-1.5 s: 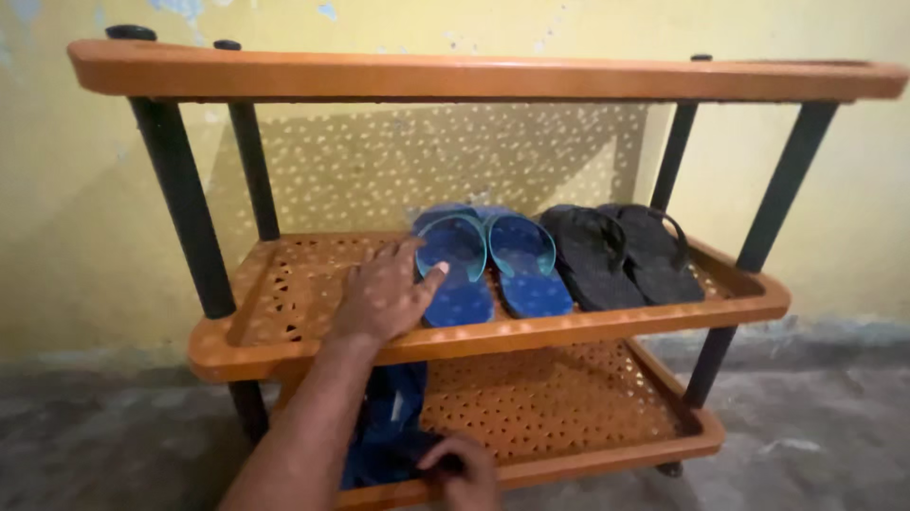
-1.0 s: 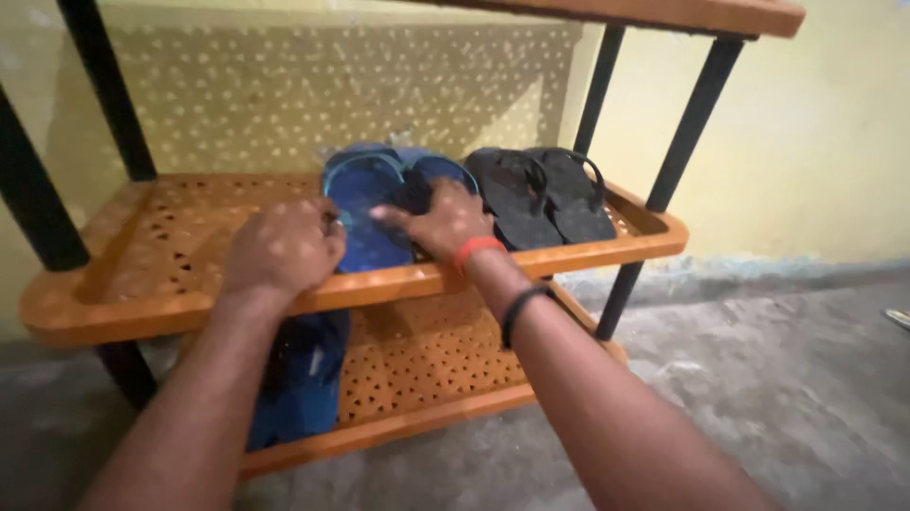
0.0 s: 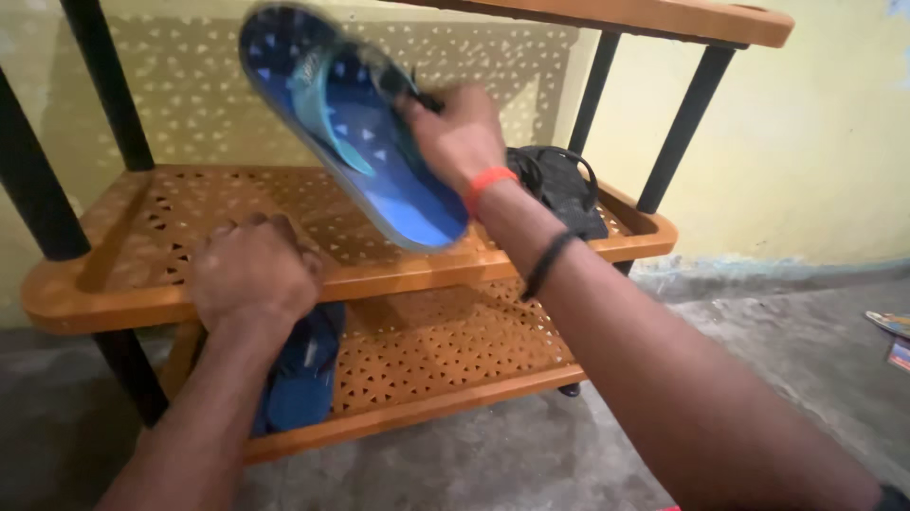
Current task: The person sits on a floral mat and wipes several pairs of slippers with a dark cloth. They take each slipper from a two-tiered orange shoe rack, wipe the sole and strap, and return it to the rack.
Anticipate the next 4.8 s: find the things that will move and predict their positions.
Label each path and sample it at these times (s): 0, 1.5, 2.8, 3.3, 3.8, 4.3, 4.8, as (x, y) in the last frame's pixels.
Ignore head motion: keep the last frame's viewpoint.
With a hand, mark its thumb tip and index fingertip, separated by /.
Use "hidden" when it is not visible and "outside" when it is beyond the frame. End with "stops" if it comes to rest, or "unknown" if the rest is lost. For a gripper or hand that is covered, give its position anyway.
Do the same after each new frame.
blue flip-flop with light blue strap: (355, 131) outside outside outside outside outside outside
dark cloth: (415, 99) outside outside outside (357, 495) outside outside
left hand: (304, 257)/(279, 254) outside (272, 491)/(299, 433) (238, 485)/(265, 436) (315, 493)/(320, 446) (245, 482)/(270, 441) (228, 486)/(255, 444)
right hand: (399, 102)/(412, 120) outside outside outside outside outside outside

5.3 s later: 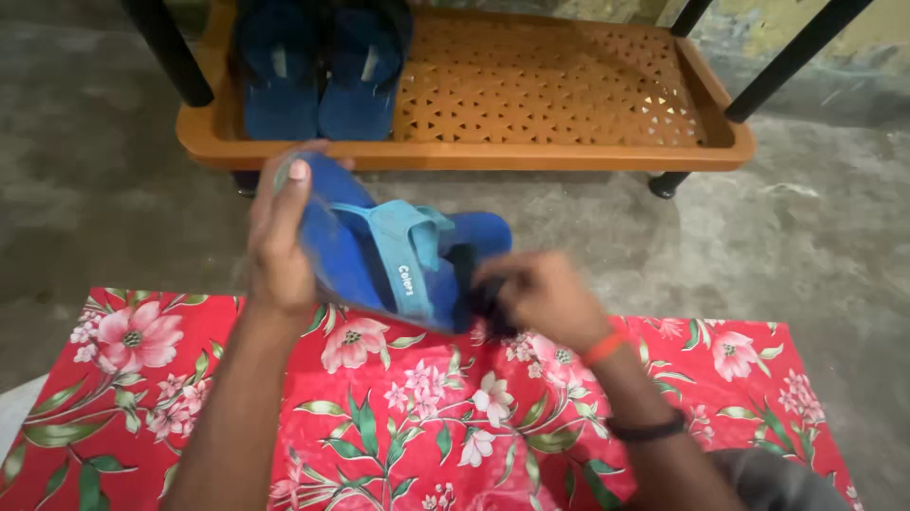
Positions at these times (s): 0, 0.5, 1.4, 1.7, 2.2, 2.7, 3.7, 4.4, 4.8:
blue flip-flop with light blue strap: (373, 253) (375, 251) (367, 248) (371, 247) (385, 245) (384, 248) (444, 270) (412, 252) (405, 251)
dark cloth: (483, 295) (468, 311) (435, 343) (464, 310) (467, 298) (461, 308) (510, 229) (495, 236) (461, 244)
left hand: (294, 163)/(325, 142) (300, 161)/(329, 139) (295, 164)/(321, 143) (300, 161)/(326, 141) (345, 187)/(367, 133) (345, 183)/(376, 135) (454, 229)/(479, 165) (403, 201)/(426, 146) (388, 192)/(412, 142)
right hand: (505, 284)/(472, 273) (472, 327)/(466, 320) (439, 361)/(439, 282) (477, 312)/(466, 267) (478, 311)/(471, 275) (475, 330)/(459, 308) (513, 242)/(495, 229) (490, 254)/(484, 200) (458, 261)/(449, 220)

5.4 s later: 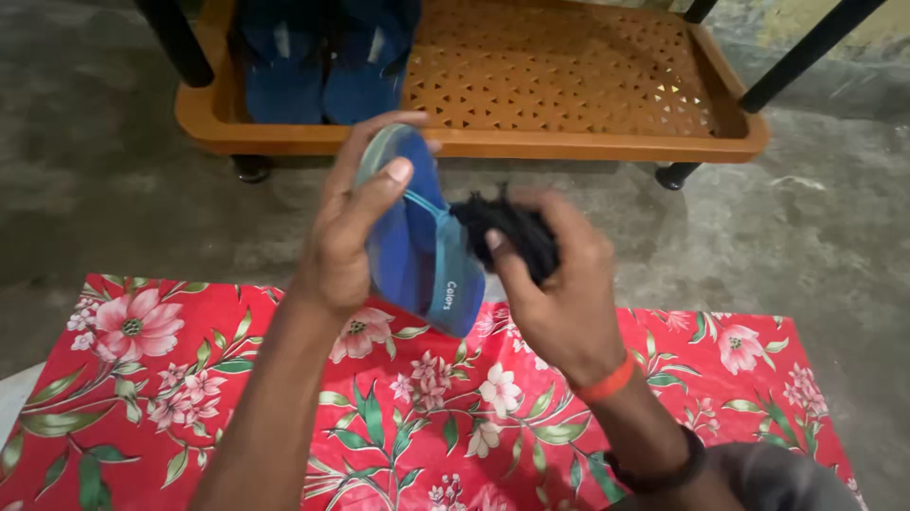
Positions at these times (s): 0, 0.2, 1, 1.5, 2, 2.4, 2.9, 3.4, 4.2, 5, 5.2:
dark cloth: (509, 234) (452, 222) (471, 300) (482, 276) (468, 293) (476, 293) (478, 279) (493, 261) (488, 275) (483, 273) (481, 295)
right hand: (490, 240)/(504, 200) (446, 286)/(441, 205) (460, 309)/(462, 258) (470, 289)/(444, 257) (475, 315)/(450, 285) (479, 301)/(458, 262) (493, 300)/(477, 279) (483, 264)/(467, 255) (486, 285)/(485, 265) (459, 286)/(454, 260) (465, 309)/(454, 292)

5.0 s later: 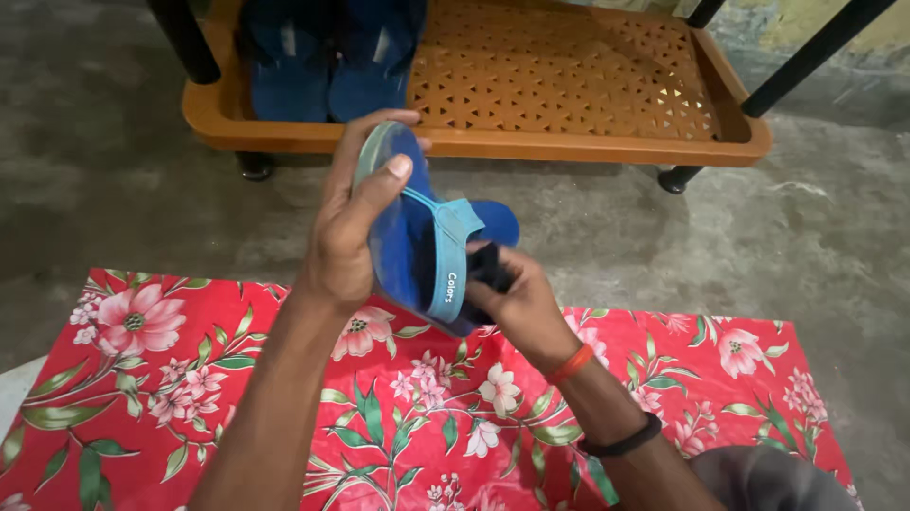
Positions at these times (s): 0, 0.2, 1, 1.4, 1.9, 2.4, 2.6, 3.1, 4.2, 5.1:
dark cloth: (486, 273) (483, 295) (485, 276) (482, 282) (484, 281) (495, 262) (494, 277) (481, 295) (497, 280) (475, 306)
right hand: (462, 285)/(458, 260) (467, 309)/(457, 291) (468, 291)/(470, 276) (477, 299)/(482, 277) (467, 295)/(470, 266) (483, 262)/(489, 241) (490, 271)/(499, 244) (465, 289)/(467, 251) (506, 276)/(508, 255) (463, 271)/(450, 258)

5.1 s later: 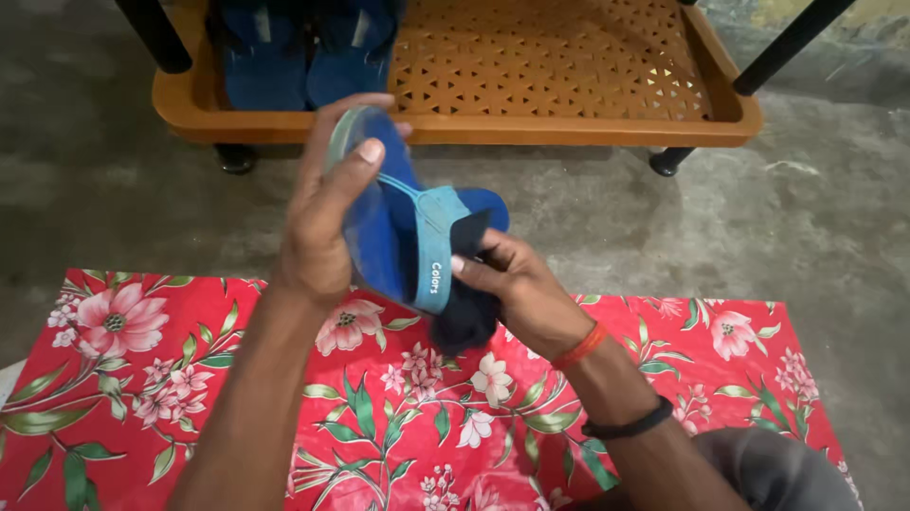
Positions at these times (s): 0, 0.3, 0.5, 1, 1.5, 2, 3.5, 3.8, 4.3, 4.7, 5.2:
blue flip-flop with light blue strap: (398, 220) (397, 224) (393, 227) (389, 237) (388, 233) (388, 234) (381, 233) (392, 232) (378, 234) (386, 227) (387, 225)
dark cloth: (466, 295) (467, 314) (494, 319) (475, 303) (462, 289) (478, 299) (477, 308) (492, 254) (467, 289) (466, 316) (458, 319)
left hand: (369, 152)/(384, 100) (369, 156)/(385, 104) (359, 155)/(373, 106) (342, 148)/(361, 106) (347, 155)/(359, 106) (328, 152)/(346, 110) (328, 146)/(343, 106) (342, 151)/(355, 105) (328, 147)/(345, 107) (342, 150)/(354, 107) (349, 150)/(361, 105)
right hand: (453, 260)/(439, 247) (458, 305)/(442, 296) (503, 292)/(476, 282) (488, 299)/(480, 285) (453, 290)/(449, 270) (492, 284)/(475, 267) (477, 299)/(468, 276) (502, 250)/(505, 233) (478, 296)/(472, 269) (460, 300)/(460, 274) (445, 292)/(446, 280)

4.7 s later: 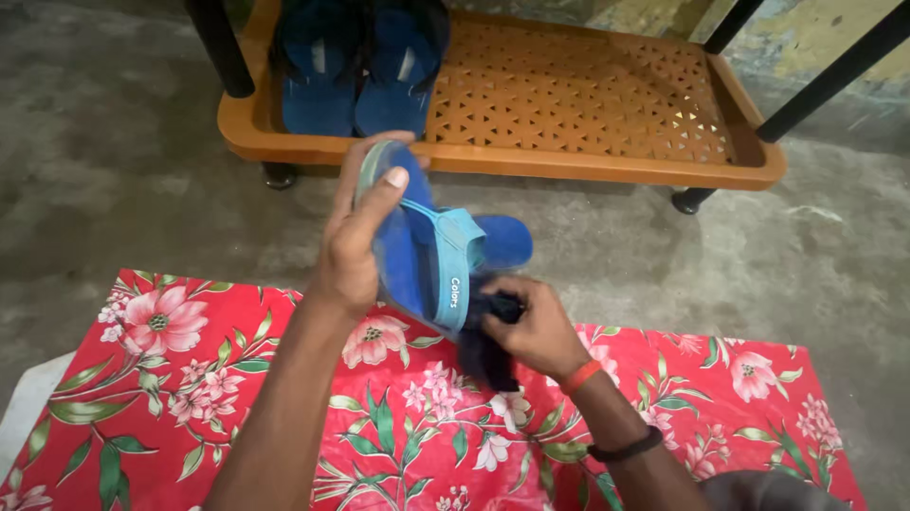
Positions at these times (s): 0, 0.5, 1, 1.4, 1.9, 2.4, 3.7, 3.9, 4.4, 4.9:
blue flip-flop with light blue strap: (424, 248) (424, 247) (419, 255) (428, 263) (553, 282) (550, 214) (513, 107) (515, 94) (511, 67) (511, 67)
dark cloth: (489, 338) (483, 340) (480, 350) (509, 319) hidden hidden (550, 153) (550, 151) (533, 126) (532, 138)
left hand: (393, 177)/(405, 139) (400, 177)/(411, 137) (389, 178)/(401, 140) (404, 222)/(407, 149) (570, 212)/(585, 168) outside (465, 107)/outside (497, 162)/(486, 118) (485, 131)/(473, 114) (477, 171)/(475, 134)
right hand: (484, 321)/(486, 297) (472, 313)/(473, 301) (468, 317)/(477, 309) (516, 289)/(533, 269) (483, 255)/(497, 211) (514, 196)/(514, 181) (509, 196)/(558, 98) (513, 183)/(543, 107) (539, 173)/(529, 146) (548, 198)/(532, 165)

